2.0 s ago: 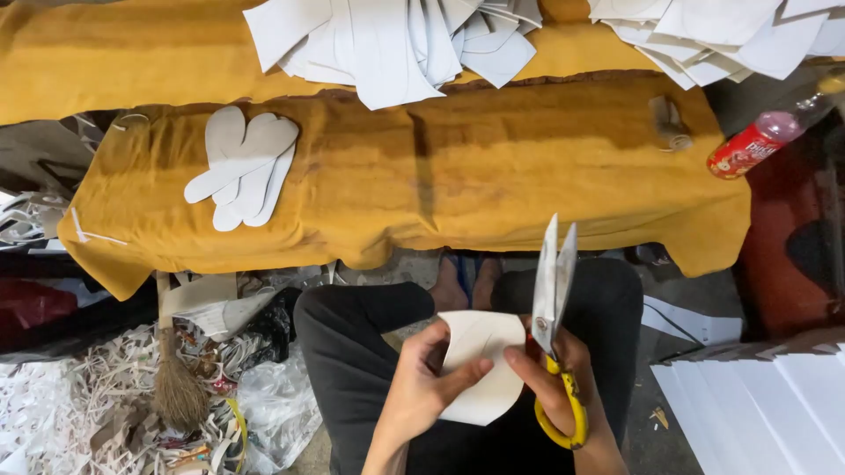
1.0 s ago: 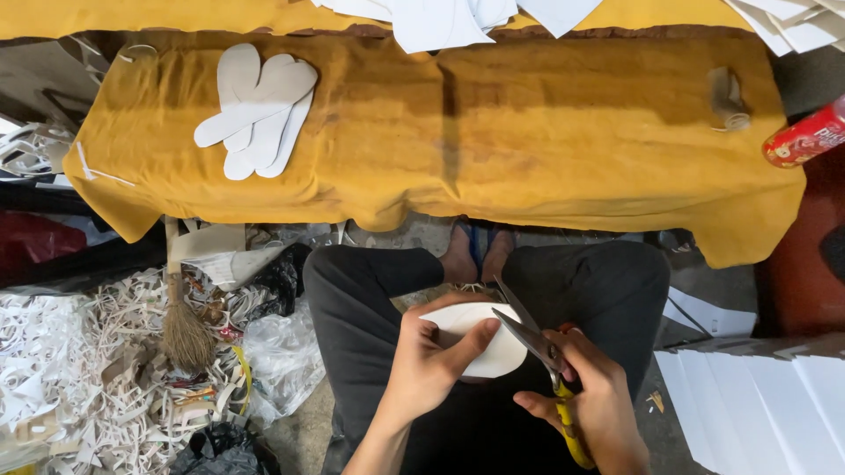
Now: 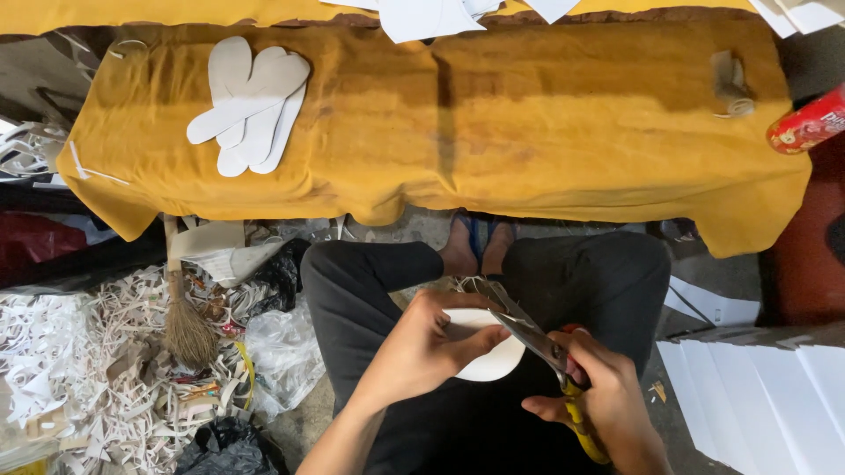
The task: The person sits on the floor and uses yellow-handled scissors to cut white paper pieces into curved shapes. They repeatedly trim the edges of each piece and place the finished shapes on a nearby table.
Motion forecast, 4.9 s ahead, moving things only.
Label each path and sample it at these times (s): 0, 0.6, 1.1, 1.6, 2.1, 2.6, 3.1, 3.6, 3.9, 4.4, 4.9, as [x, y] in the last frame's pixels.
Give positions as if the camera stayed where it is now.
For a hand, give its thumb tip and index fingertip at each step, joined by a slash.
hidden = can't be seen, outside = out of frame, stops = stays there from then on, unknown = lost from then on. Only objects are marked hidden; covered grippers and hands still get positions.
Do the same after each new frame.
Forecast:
yellow-handled scissors: [560, 364] [571, 360] [559, 342] [553, 345] [561, 349] [564, 353] [568, 354] [582, 357] [575, 360] stops
white insole-shaped paper piece: [483, 343] [483, 327] [497, 269] [431, 284] [439, 283] [447, 293] [435, 286] [431, 269] [422, 259] stops
left hand: [512, 327]/[517, 331] [499, 332]/[486, 296] [496, 331]/[530, 285] [514, 300]/[452, 221] [516, 301]/[449, 217] [523, 322]/[506, 325] [519, 322]/[482, 247] [503, 309]/[488, 284] [497, 297]/[481, 279] [513, 302]/[465, 213] [514, 312]/[504, 293]
right hand: [521, 403]/[549, 344] [535, 392]/[565, 339] [519, 369]/[543, 323] [522, 385]/[537, 329] [521, 383]/[546, 327] [537, 399]/[552, 345] [538, 400]/[555, 332] [548, 397]/[574, 343] [543, 407]/[561, 331] [541, 402]/[572, 324] [542, 411]/[568, 325]

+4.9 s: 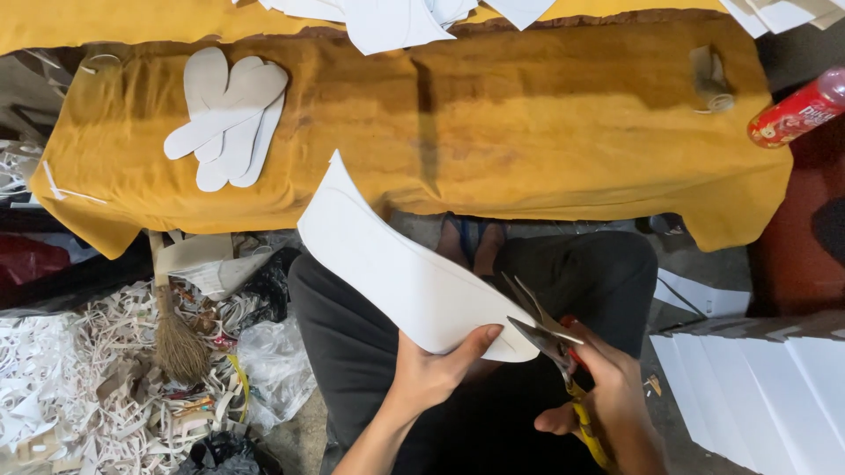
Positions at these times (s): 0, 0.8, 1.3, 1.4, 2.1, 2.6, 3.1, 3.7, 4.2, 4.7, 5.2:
yellow-handled scissors: [564, 365] [560, 370] [559, 373] [554, 373] [552, 374] [552, 378] [550, 377] [543, 382] [548, 379] [550, 380] [543, 387]
white insole-shaped paper piece: [407, 277] [425, 258] [428, 261] [432, 254] [430, 257] [435, 260] [449, 268] [420, 261] [455, 274] [458, 278] [465, 289]
left hand: [498, 327]/[487, 307] [493, 325]/[488, 328] [489, 323]/[487, 319] [485, 318]/[480, 323] [490, 324]/[485, 329] [479, 312]/[469, 341] [490, 323]/[492, 321] [465, 308]/[455, 338] [493, 320]/[491, 336] [495, 325]/[496, 329] [484, 309]/[476, 338]
right hand: [532, 422]/[556, 331] [527, 422]/[545, 336] [517, 410]/[544, 346] [520, 421]/[540, 346] [516, 417]/[535, 349] [517, 423]/[541, 353] [512, 413]/[530, 346] [510, 417]/[520, 360] [516, 421]/[528, 345] [518, 412]/[530, 352] [510, 422]/[519, 355]

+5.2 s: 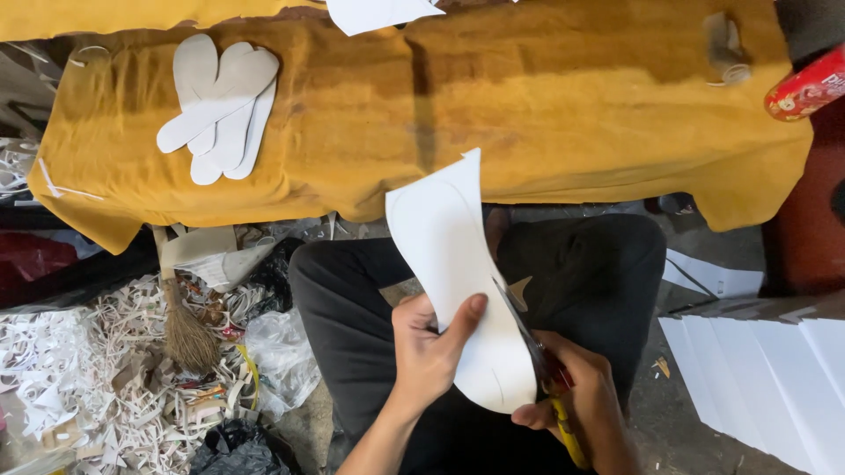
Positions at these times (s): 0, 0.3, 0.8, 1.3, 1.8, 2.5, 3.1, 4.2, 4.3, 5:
yellow-handled scissors: [544, 376] [543, 377] [531, 368] [526, 360] [531, 357] [519, 358] [528, 362] [521, 356] [526, 358] [534, 366]
white insole-shaped paper piece: [459, 280] [465, 288] [468, 300] [459, 306] [476, 318] [466, 330] [483, 348] [477, 356] [476, 362] [473, 352]
left hand: [479, 300]/[473, 330] [487, 314]/[490, 328] [485, 312]/[498, 325] [475, 308]/[493, 318] [491, 322]/[498, 334] [470, 285]/[444, 334] [484, 307]/[468, 350] [477, 285]/[466, 322] [489, 296]/[466, 336] [486, 300]/[471, 338]
right hand: [509, 412]/[520, 344] [508, 413]/[511, 351] [513, 377]/[503, 360] [503, 406]/[506, 348] [522, 364]/[503, 353] [509, 389]/[492, 372] [512, 378]/[497, 348] [520, 375]/[509, 372] [530, 412]/[515, 381] [508, 416]/[517, 359]

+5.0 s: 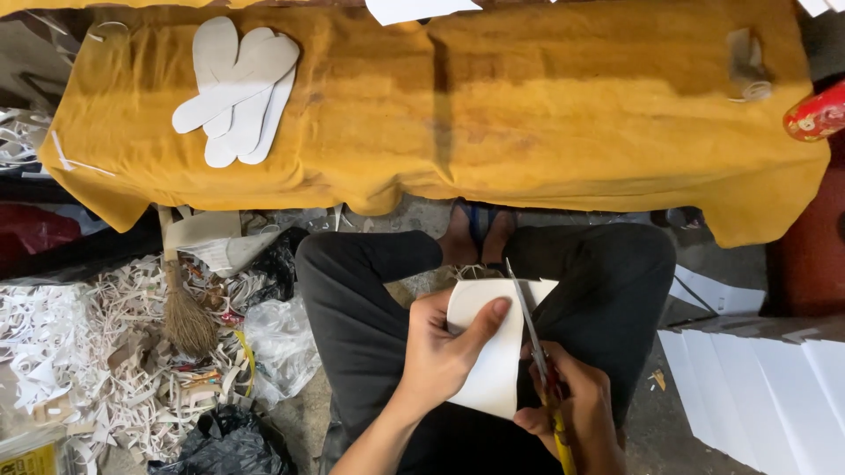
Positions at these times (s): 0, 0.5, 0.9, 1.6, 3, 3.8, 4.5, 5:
yellow-handled scissors: [543, 369] [558, 373] [572, 374] [575, 367] [537, 363] [552, 368] stops
white insole-shaped paper piece: [488, 351] [465, 376] [444, 382] [444, 361] [405, 303] [430, 279] [431, 272] [433, 244]
left hand: [504, 300]/[486, 337] [523, 329]/[515, 347] [514, 348]/[527, 336] [489, 363]/[481, 356] [503, 318]/[497, 320] [496, 316]/[487, 327] [500, 325]/[496, 309] [499, 318]/[503, 324]
right hand: [515, 417]/[525, 362] [530, 422]/[541, 355] [535, 432]/[556, 362] [538, 425]/[569, 353] [519, 417]/[538, 378] [517, 413]/[537, 355] [516, 414]/[537, 350] [514, 418]/[543, 340]

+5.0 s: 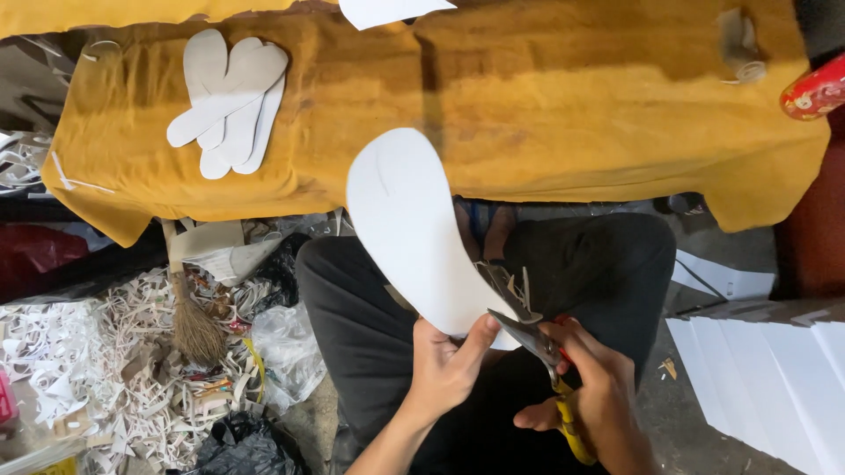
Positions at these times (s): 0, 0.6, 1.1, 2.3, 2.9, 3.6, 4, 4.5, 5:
yellow-handled scissors: [552, 362] [558, 361] [534, 292] [507, 281] [493, 291] [537, 335] [535, 342] [516, 347] [513, 361]
white insole-shaped paper piece: [420, 244] [426, 249] [336, 183] [226, 95] stops
white curved paper piece: [387, 12] [387, 12] [387, 12] outside [378, 174] [442, 314] [443, 315] [452, 308] [445, 321]
left hand: [492, 315]/[497, 320] [493, 313]/[497, 328] [396, 237]/[376, 187] outside [409, 218]/[431, 163] [447, 316]/[442, 268] [435, 308]/[438, 325] [453, 297]/[434, 325] [448, 302]/[420, 338]
right hand: [512, 414]/[540, 334] [515, 400]/[552, 342] [524, 291]/[512, 290] [509, 271]/[494, 268] [475, 297]/[486, 282] [516, 342]/[516, 317] [513, 357]/[511, 327] [498, 374]/[505, 354] [492, 392]/[498, 360]

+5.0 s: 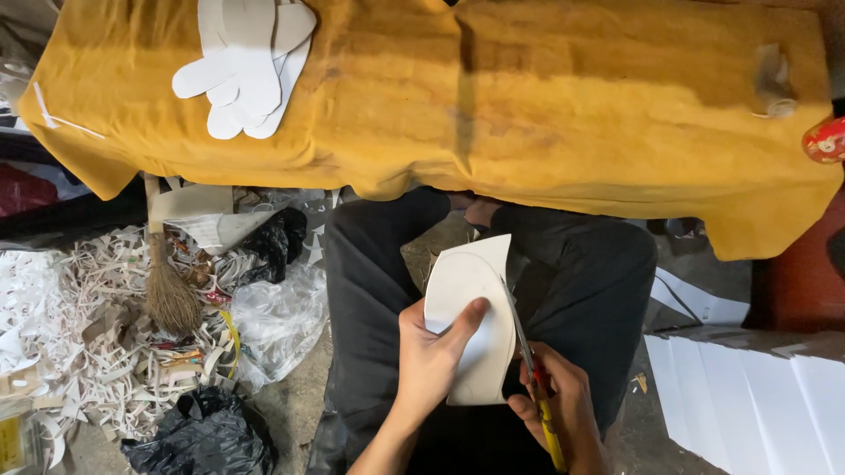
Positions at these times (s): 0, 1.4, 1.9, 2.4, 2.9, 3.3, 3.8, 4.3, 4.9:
yellow-handled scissors: [531, 367] [544, 375] [550, 382] [557, 385] [564, 384] [569, 381] [573, 379] [573, 378] [568, 357]
white curved paper piece: [471, 321] [487, 339] [485, 347] [491, 361] [488, 368] [482, 378] [469, 377] [458, 374] [495, 267]
left hand: [480, 302]/[447, 336] [501, 315]/[489, 340] [501, 317]/[474, 352] [518, 338]/[505, 359] [524, 340]/[493, 367] [529, 351]/[489, 371] [521, 351]/[470, 358] [521, 360]/[496, 364] [478, 307]/[515, 290]
right hand: [512, 397]/[511, 364] [518, 411]/[527, 362] [524, 429]/[530, 369] [531, 426]/[538, 375] [536, 438]/[548, 368] [541, 437]/[560, 376] [545, 440]/[564, 364] [542, 432]/[564, 363] [524, 396]/[558, 339]

